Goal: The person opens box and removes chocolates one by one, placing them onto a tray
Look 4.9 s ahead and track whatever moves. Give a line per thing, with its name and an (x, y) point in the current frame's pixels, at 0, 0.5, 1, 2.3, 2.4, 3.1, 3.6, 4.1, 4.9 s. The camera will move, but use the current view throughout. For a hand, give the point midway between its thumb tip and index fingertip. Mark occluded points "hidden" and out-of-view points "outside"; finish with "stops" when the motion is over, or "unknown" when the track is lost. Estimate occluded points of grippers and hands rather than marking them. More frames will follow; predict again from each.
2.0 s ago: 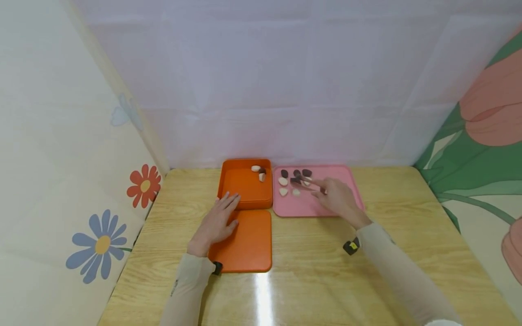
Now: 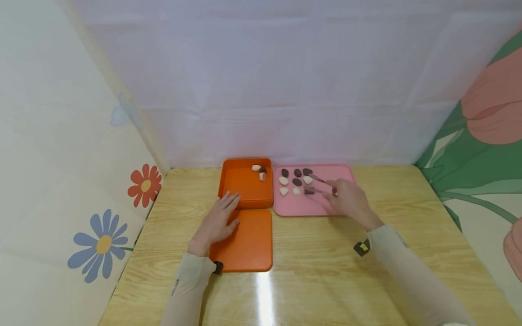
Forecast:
metal tongs: (324, 187) (311, 181) (302, 176) (276, 169) (275, 169) (270, 172) (266, 175) stops
right hand: (316, 189) (302, 183) (294, 177) (272, 173) (269, 172) (266, 175) (261, 178) (262, 178) (266, 178)

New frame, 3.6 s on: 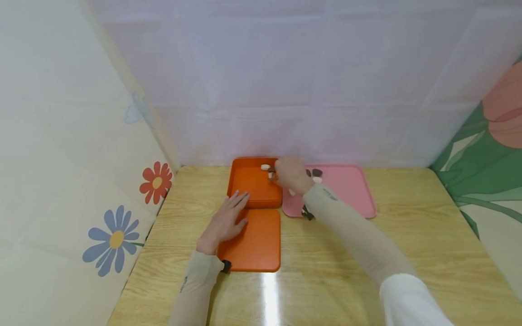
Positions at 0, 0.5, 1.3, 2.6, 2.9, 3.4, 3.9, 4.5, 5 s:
metal tongs: (275, 175) (275, 176) (278, 176) (289, 179) (296, 182) (303, 193) (311, 200) (310, 208) (311, 209)
white heart-shaped chocolate: (271, 176) (270, 176) (269, 175) (273, 174) (278, 175) (283, 183) (292, 190) (292, 201) (292, 202)
right hand: (270, 178) (271, 178) (275, 179) (282, 181) (288, 184) (295, 197) (303, 204) (304, 212) (304, 213)

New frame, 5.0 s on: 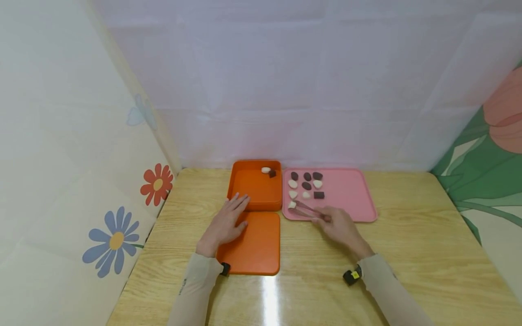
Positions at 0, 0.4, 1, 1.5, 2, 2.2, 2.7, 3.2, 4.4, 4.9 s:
metal tongs: (311, 212) (312, 213) (312, 212) (309, 205) (304, 197) (304, 193) (295, 181) (288, 175) (279, 169) (276, 170)
right hand: (304, 216) (306, 217) (306, 216) (302, 208) (297, 198) (295, 195) (287, 183) (278, 175) (272, 173) (270, 177)

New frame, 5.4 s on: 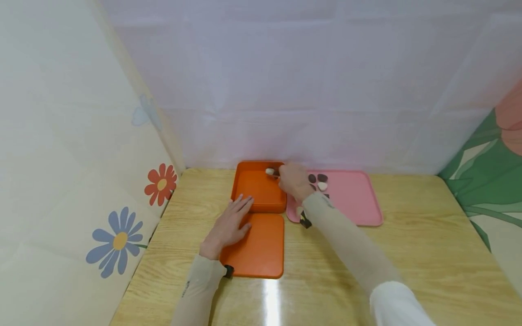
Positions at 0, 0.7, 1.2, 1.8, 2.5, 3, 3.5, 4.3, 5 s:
metal tongs: (278, 172) (278, 175) (279, 175) (285, 178) (291, 183) (299, 188) (310, 197) (321, 206) (326, 215)
white oval chocolate: (270, 171) (269, 171) (267, 171) (268, 172) (273, 175) (281, 178) (293, 187) (303, 196) (309, 206)
right hand: (274, 179) (273, 180) (272, 178) (274, 181) (281, 183) (291, 189) (302, 199) (313, 207) (319, 216)

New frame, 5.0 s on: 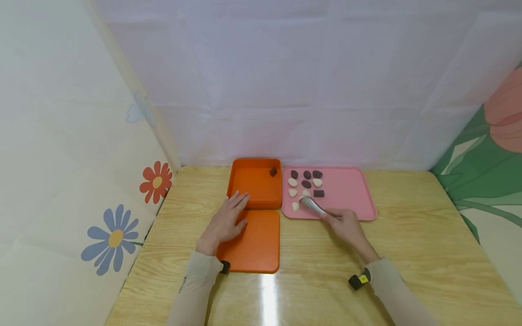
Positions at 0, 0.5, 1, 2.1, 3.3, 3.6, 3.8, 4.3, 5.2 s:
metal tongs: (321, 211) (322, 214) (323, 215) (328, 200) (315, 173) (307, 168) (303, 166) (296, 163) (288, 163)
right hand: (314, 212) (315, 217) (317, 217) (320, 203) (305, 178) (300, 172) (296, 170) (286, 165) (278, 169)

